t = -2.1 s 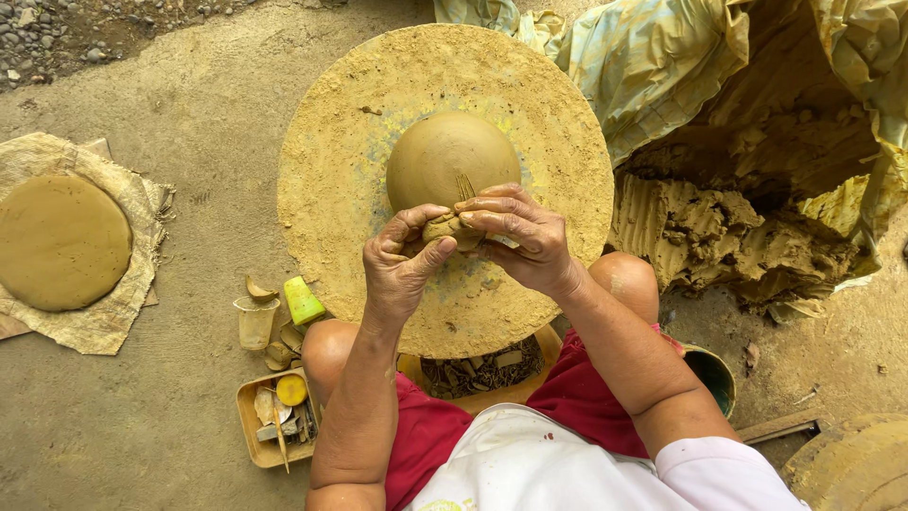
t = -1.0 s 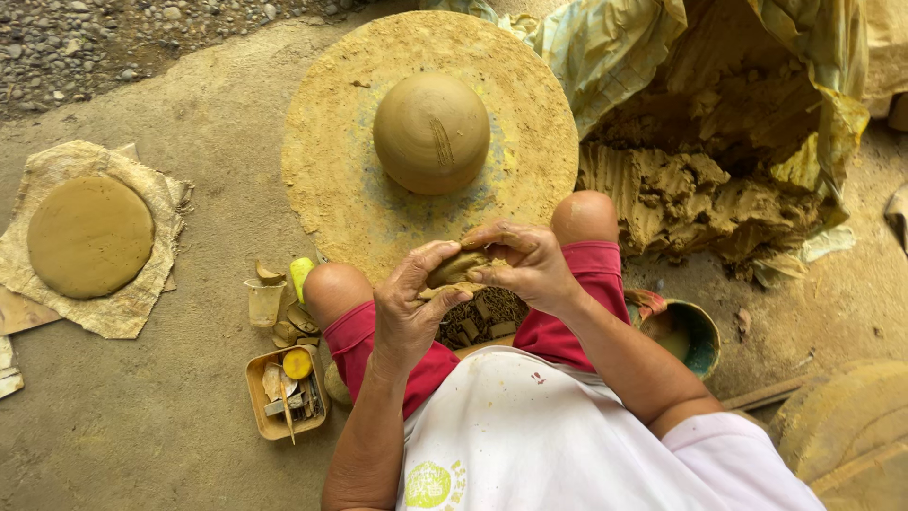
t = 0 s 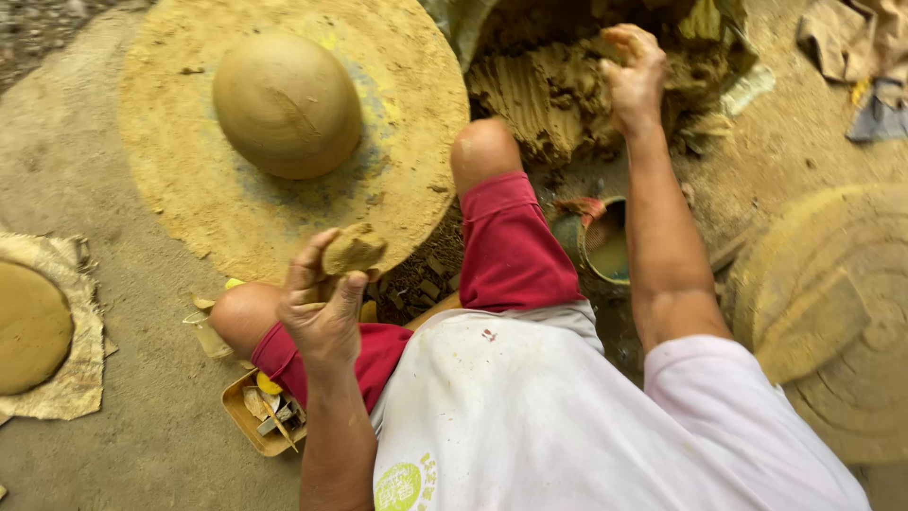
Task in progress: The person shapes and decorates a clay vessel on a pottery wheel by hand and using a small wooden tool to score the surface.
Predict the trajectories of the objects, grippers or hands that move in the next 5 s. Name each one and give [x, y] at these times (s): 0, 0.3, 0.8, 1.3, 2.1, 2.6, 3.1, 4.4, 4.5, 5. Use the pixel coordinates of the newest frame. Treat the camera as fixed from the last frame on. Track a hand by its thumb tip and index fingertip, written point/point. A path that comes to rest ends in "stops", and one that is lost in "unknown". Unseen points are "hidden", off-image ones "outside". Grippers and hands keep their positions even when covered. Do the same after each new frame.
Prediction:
small oblong clay piece: [353, 250] [398, 243] [381, 243] [378, 237] [396, 251] [387, 243] [393, 249] [354, 91] [348, 86] [340, 82]
left hand: [362, 267]/[334, 230] [402, 265]/[377, 231] [397, 272]/[345, 225] [383, 265]/[346, 220] [409, 272]/[378, 233] [398, 261]/[368, 231] [404, 277]/[364, 229] [467, 282]/[439, 235] [465, 275]/[438, 231] [465, 261]/[443, 226]
right hand: [600, 56]/[605, 24] [449, 242]/[430, 207] [402, 253]/[391, 211] [405, 258]/[390, 216] [425, 261]/[401, 224] [404, 263]/[392, 211] [414, 261]/[405, 225] [361, 116]/[367, 81] [353, 112]/[359, 77] [348, 105]/[348, 71]

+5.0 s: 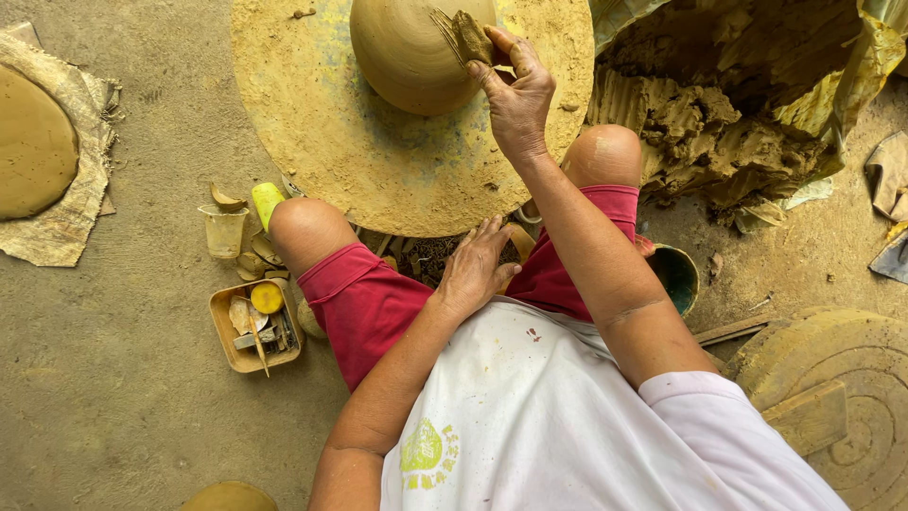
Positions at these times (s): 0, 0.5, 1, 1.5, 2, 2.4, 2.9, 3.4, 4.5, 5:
small oblong clay piece: [472, 38] [466, 30] [464, 22] [464, 22] [464, 21] [476, 23] [498, 29] [470, 18] stops
left hand: [519, 269]/[508, 225] [518, 281]/[506, 236] [507, 280]/[494, 235] [484, 252]/[468, 221] [476, 256]/[460, 220] [474, 258]/[460, 221] [471, 249]/[453, 219] [469, 27]/[464, 21] [468, 22]/outside [455, 17]/outside
right hand: [469, 66]/[486, 30] [465, 55]/[478, 19] [476, 35]/[479, 11] [476, 34]/[477, 12] [474, 30]/[471, 8] [472, 24]/[464, 19] [504, 18]/[504, 21] [461, 39]/[474, 15] [479, 42]/[487, 19] [469, 42]/[482, 15]

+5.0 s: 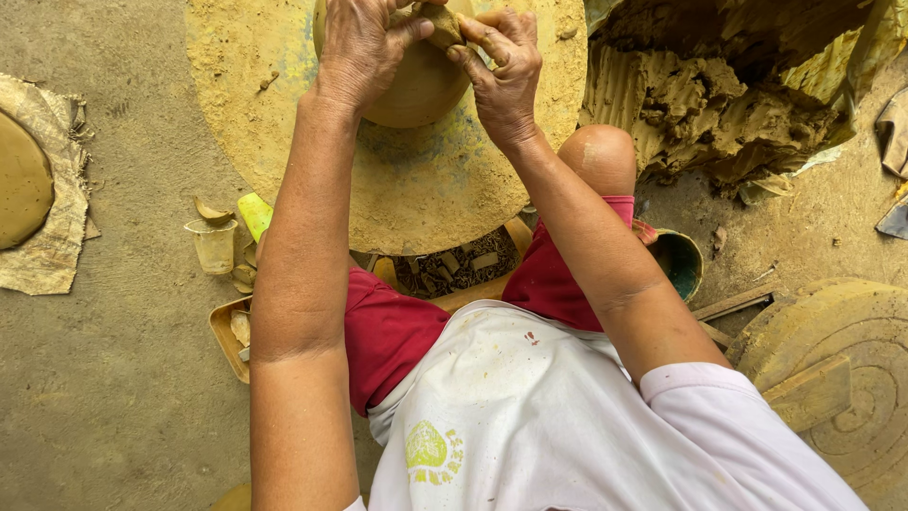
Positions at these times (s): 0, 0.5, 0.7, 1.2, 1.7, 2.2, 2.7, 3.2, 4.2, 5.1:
small oblong clay piece: [441, 26] [434, 18] [434, 19] [425, 19] [426, 25] [441, 23] [443, 30] [444, 31] [432, 48] [432, 48]
left hand: [427, 27]/outside [371, 15]/[336, 11] [323, 41]/[290, 9] [312, 49]/[286, 17] [329, 52]/[303, 21] [340, 56]/[317, 23] [342, 62]/[319, 28] [339, 60]/[316, 26] [263, 104]/[224, 53] [310, 105]/[276, 58]
right hand: [446, 54]/[457, 24] [435, 41]/[452, 4] [435, 35]/[447, 9] [419, 36]/[433, 3] [411, 42]/outside [428, 54]/[455, 2] [439, 59]/[462, 14] [451, 57]/[467, 25] [485, 69]/[483, 60] [487, 77]/[483, 35]

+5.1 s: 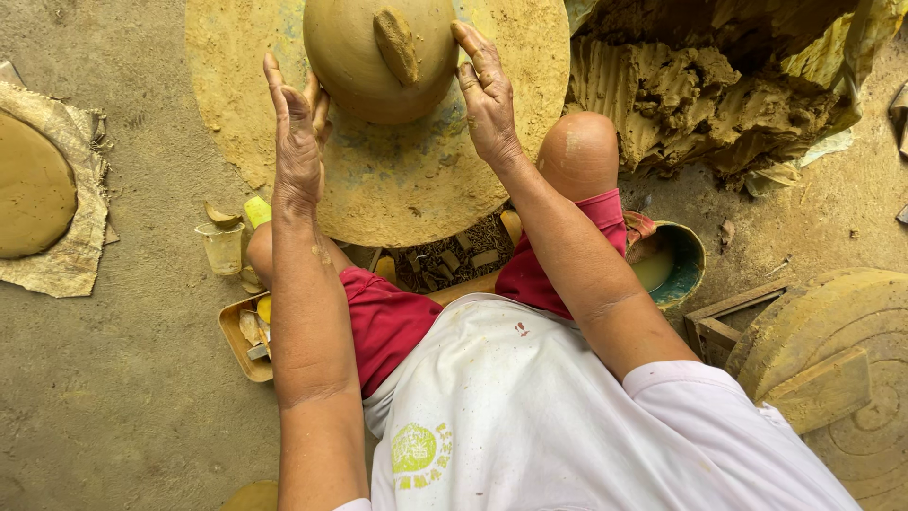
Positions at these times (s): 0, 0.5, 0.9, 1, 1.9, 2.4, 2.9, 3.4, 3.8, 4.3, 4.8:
left hand: [288, 99]/[260, 58] [435, 92]/[345, 42] [424, 78]/[360, 32] [423, 83]/[355, 36] [436, 95]/[355, 33] [426, 65]/[360, 31] [403, 131]/[357, 86] [385, 108]/[338, 40] [389, 91]/[332, 40] [391, 82]/[340, 36] [381, 96]/[332, 45]
right hand: [463, 65]/[456, 24] [441, 98]/[435, 43] [425, 110]/[416, 59] [431, 102]/[418, 56] [442, 71]/[425, 32] [459, 75]/[450, 20] [436, 95]/[428, 53] [435, 71]/[410, 22] [415, 69]/[413, 21] [412, 61]/[416, 10] [413, 71]/[417, 18]

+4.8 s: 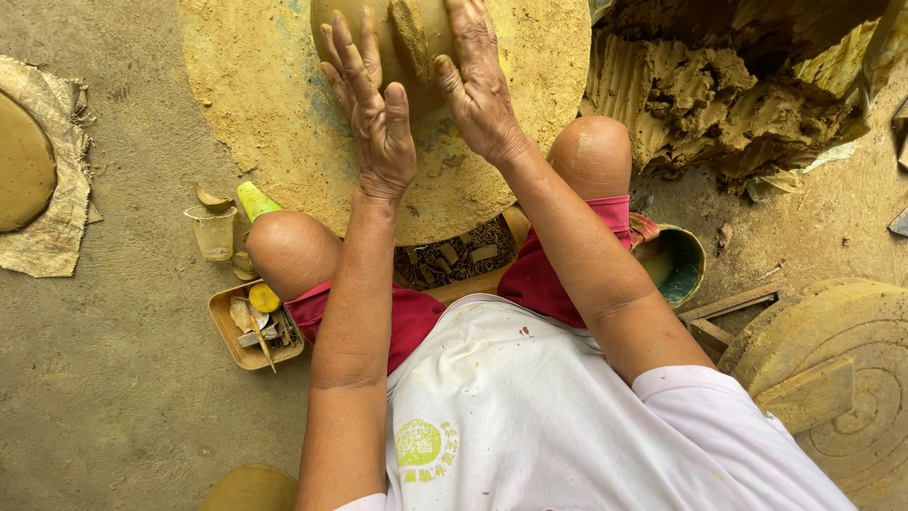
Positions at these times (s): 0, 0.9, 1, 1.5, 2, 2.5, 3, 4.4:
left hand: [398, 93]/[346, 32] [432, 119]/[382, 51] [430, 124]/[383, 56] [439, 145]/[392, 74] [452, 169]/[410, 82] [383, 113]/[313, 48] [369, 103]/[297, 42] [376, 112]/[303, 45]
right hand: [431, 65]/[439, 6] [427, 87]/[430, 32] [431, 88]/[435, 32] [433, 104]/[432, 55] [422, 118]/[426, 70] [425, 85]/[475, 5] [423, 81]/outside [443, 71]/[434, 23]

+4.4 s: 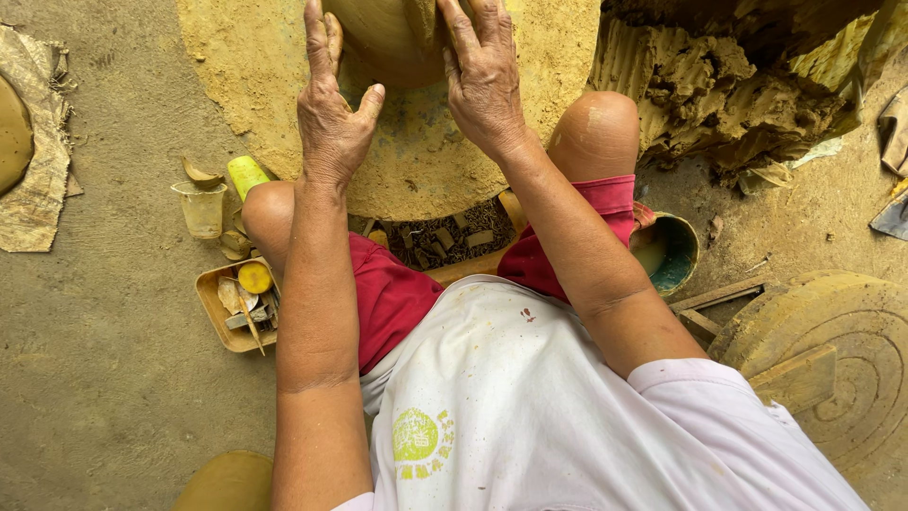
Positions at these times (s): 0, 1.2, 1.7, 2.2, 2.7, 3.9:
small oblong clay piece: [423, 17] [431, 19] [431, 19] [431, 19] [431, 19] outside
round clay-covered pottery wheel: [389, 28] [389, 28] [389, 28] [389, 28] [395, 28] [411, 13]
dome-shaped clay vessel: [399, 20] [399, 20] [399, 20] [399, 20] [408, 17] outside
left hand: [380, 88]/[308, 9] [380, 90]/[309, 18] [377, 90]/[303, 13] [352, 125]/[289, 44] [369, 128]/[335, 112] [409, 152]/[388, 132]
right hand: [451, 47]/outside [455, 103]/[455, 49] [460, 104]/[446, 45] [453, 105]/[452, 84] [439, 111]/[462, 50] outside

